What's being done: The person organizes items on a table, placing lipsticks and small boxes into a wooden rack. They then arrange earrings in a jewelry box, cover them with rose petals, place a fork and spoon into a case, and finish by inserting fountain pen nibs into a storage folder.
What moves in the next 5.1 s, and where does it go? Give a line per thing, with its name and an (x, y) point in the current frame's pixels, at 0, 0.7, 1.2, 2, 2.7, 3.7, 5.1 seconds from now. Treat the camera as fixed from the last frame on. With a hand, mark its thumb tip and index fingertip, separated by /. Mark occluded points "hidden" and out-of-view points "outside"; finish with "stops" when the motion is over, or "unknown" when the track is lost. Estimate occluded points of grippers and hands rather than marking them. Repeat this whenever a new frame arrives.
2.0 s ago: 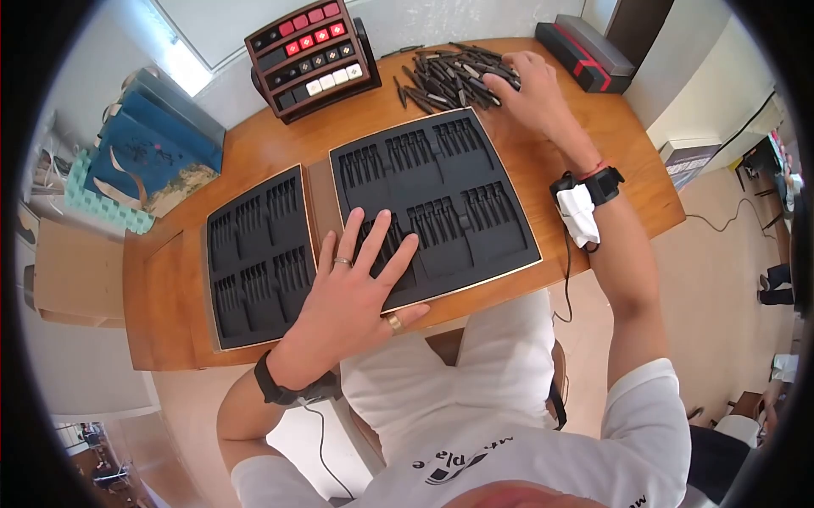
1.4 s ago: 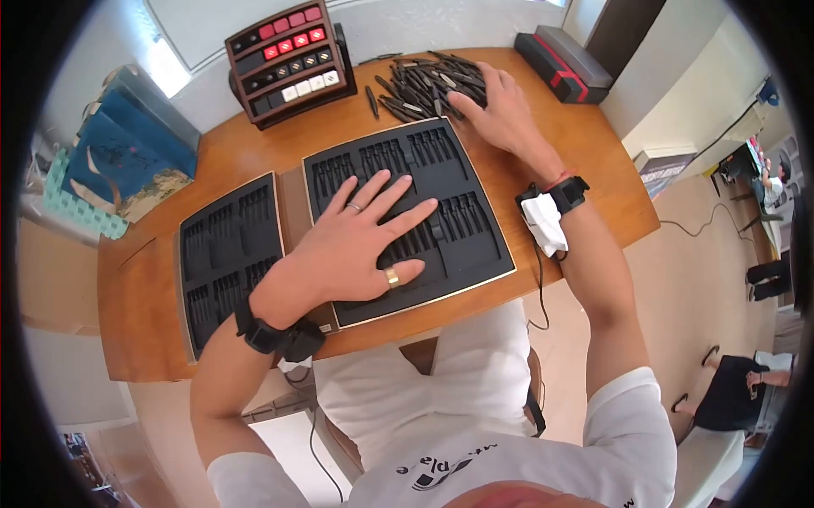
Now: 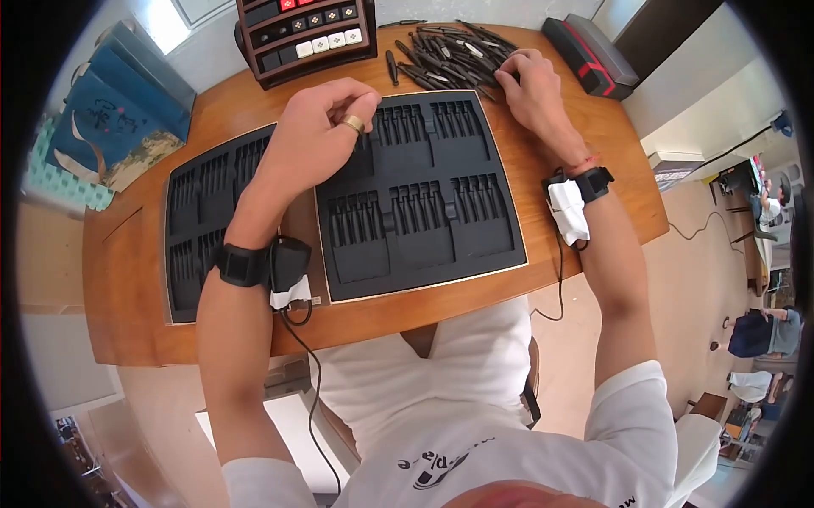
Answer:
black pen nib with silver tip: (500, 75) (485, 77) (486, 95) (478, 140) (480, 137) (481, 118) (482, 125)
left hand: (372, 103)/(374, 104) (377, 136)/(377, 120) (379, 140)/(379, 124) (378, 143)/(379, 127) (378, 139)/(384, 122) (485, 149)/(464, 110) (470, 114)/(466, 101)
right hand: (501, 71)/(506, 68) (481, 81)/(484, 77) (490, 97)/(495, 89) (482, 121)/(487, 116) (483, 107)/(484, 127) (499, 98)/(498, 116) (497, 96)/(496, 117)

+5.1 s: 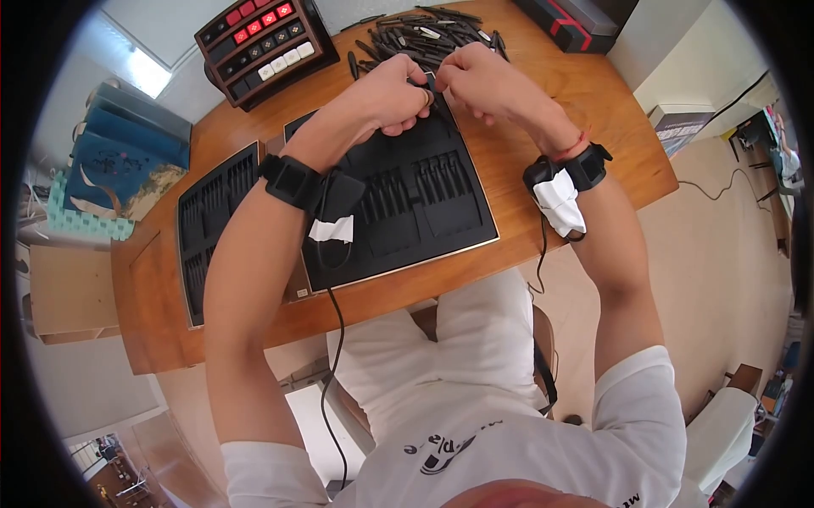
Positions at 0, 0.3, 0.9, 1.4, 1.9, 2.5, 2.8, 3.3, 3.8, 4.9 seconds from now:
black pen nib with silver tip: hidden hidden hidden hidden hidden hidden hidden (499, 47) (491, 44) (397, 80)
left hand: (425, 98)/(423, 85) (429, 99)/(423, 83) (435, 97)/(410, 115) (436, 97)/(421, 114) (431, 103)/(420, 112) (441, 127)/(420, 110) (443, 125)/(428, 87) (442, 133)/(422, 98) (442, 135)/(420, 99) (385, 47)/(390, 67)
right hand: (448, 73)/(454, 94) (450, 74)/(452, 95) (450, 74)/(454, 95) (446, 75)/(445, 92) (446, 76)/(442, 89) (457, 70)/(457, 97) (449, 74)/(445, 92) (509, 25)/(511, 34) (490, 47)/(503, 53) (400, 76)/(412, 90)

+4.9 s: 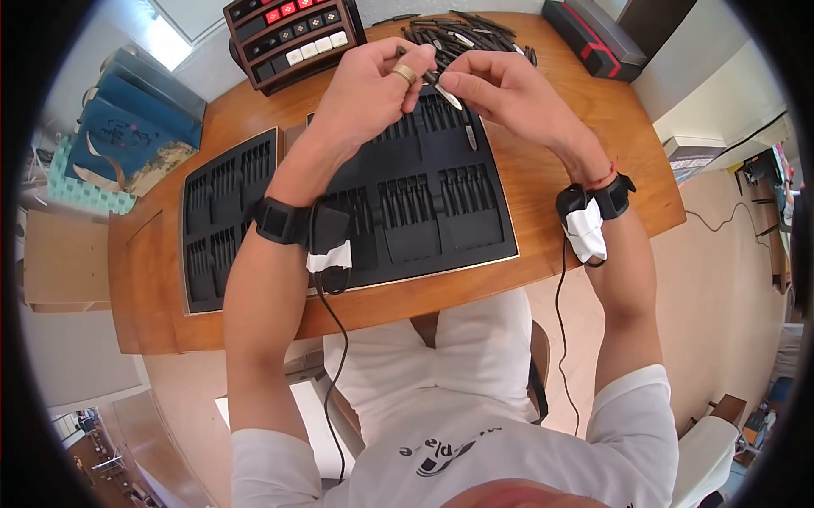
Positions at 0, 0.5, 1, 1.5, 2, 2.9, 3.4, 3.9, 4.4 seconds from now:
black pen nib with silver tip: (438, 85) (460, 100) (462, 117) (457, 124) stops
black pen nib with silver tip: hidden hidden hidden hidden hidden (523, 72) (449, 87) (451, 100) (450, 128)
left hand: (429, 50)/(430, 70) (440, 84)/(431, 87) (423, 115)/(452, 97) (421, 120)/(450, 106) (419, 135)/(453, 121) (423, 110)/(442, 90) (424, 110)/(438, 85) (417, 115)/(441, 95) (414, 125)/(441, 108)
right hand: (442, 82)/(450, 98) (462, 97)/(480, 117) (460, 112)/(477, 128) (463, 135)/(491, 126) (467, 140)/(496, 124) (529, 61)/(536, 71) (466, 77)/(480, 93) (462, 101)/(486, 119) (459, 135)/(482, 136)

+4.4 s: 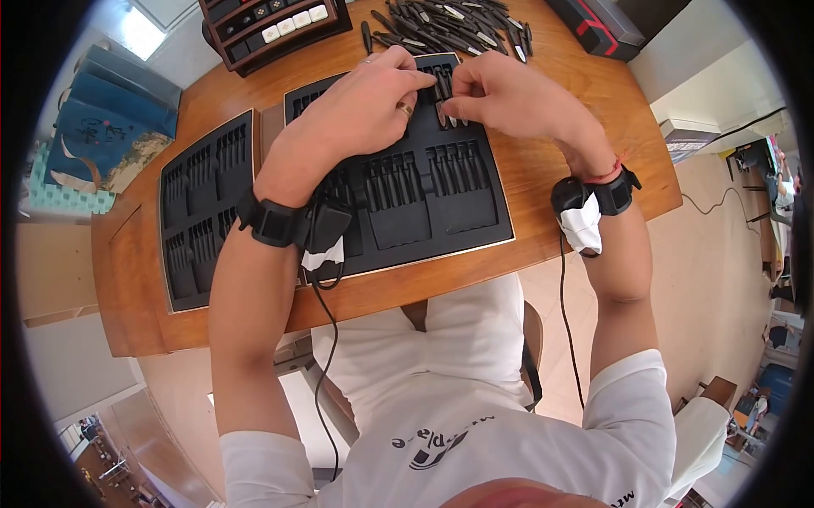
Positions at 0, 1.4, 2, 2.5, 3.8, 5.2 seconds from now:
black pen nib with silver tip: hidden hidden hidden (517, 47) (501, 40) (419, 60)
left hand: (400, 99)/(429, 81) (422, 105)/(431, 80) (435, 114)/(431, 80) (438, 108)/(440, 78) (429, 86)/(430, 67) (413, 28)/(411, 41)
right hand: (449, 109)/(474, 110) (449, 120)/(482, 115) (452, 120)/(483, 112) (523, 41)/(544, 51) (501, 37)/(519, 56) (429, 65)/(435, 83)

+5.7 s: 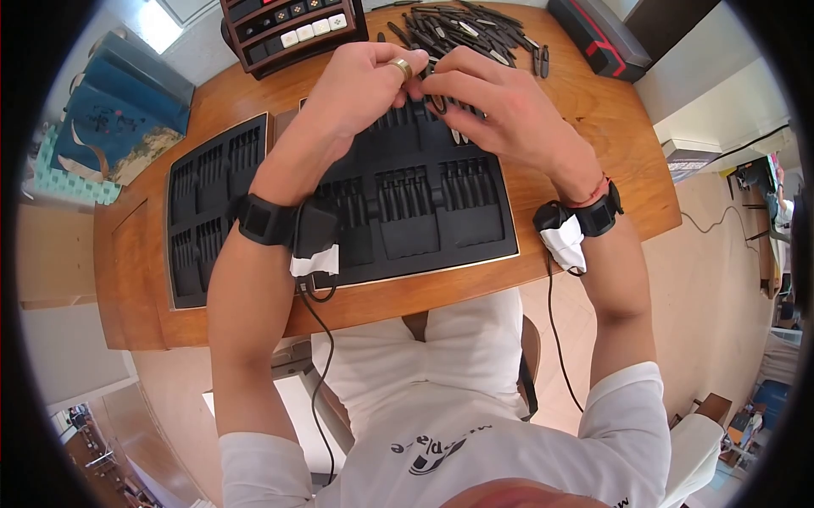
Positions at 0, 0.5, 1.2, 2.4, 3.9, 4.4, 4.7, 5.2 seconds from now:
black pen nib with silver tip: (430, 86) (437, 97) (434, 123) stops
black pen nib with silver tip: (544, 61) (544, 61) (544, 61) (533, 59) (433, 104) (431, 119) stops
left hand: (425, 53)/(425, 76) (403, 92)/(425, 76) (434, 122)/(430, 105) (425, 103)/(428, 84) (409, 101)/(427, 83) (408, 109)/(422, 91) (425, 119)/(427, 92) (432, 125)/(419, 88)
right hand: (443, 110)/(428, 86) (449, 98)/(444, 87) (445, 134)/(456, 124) (528, 49)/(538, 65) (446, 111)/(468, 139) (441, 112)/(456, 124) (438, 133)/(453, 135) (455, 108)/(470, 112)

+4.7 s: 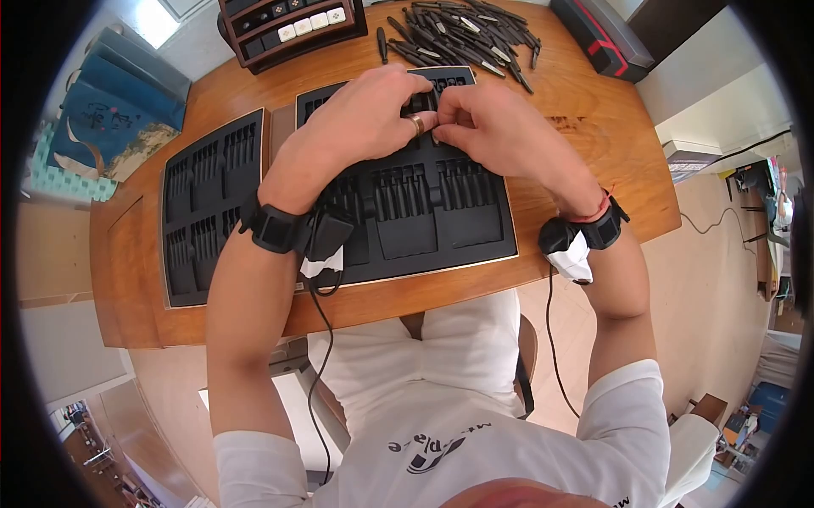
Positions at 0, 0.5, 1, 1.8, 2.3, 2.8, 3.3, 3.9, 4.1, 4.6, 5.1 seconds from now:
black pen nib with silver tip: (520, 80) (522, 73) (524, 67) (424, 85) (408, 99) (409, 119) stops
left hand: (426, 116)/(428, 89) (433, 122)/(420, 85) (427, 115)/(416, 87) (429, 40)/(420, 67) (425, 53)/(399, 80) (414, 79)/(395, 96) (406, 95)/(386, 111) (391, 99)/(369, 93) (412, 104)/(365, 98) (418, 113)/(365, 103) (409, 107)/(366, 104)
right hand: (439, 130)/(454, 132) (458, 105)/(472, 109) (530, 77)/(539, 78) (433, 87)/(436, 105) (426, 109)/(431, 122) (432, 128)/(428, 125) (431, 149)/(417, 138) (430, 141)/(421, 135) (477, 69)/(474, 66) (495, 72)/(498, 68) (494, 63)/(500, 64)

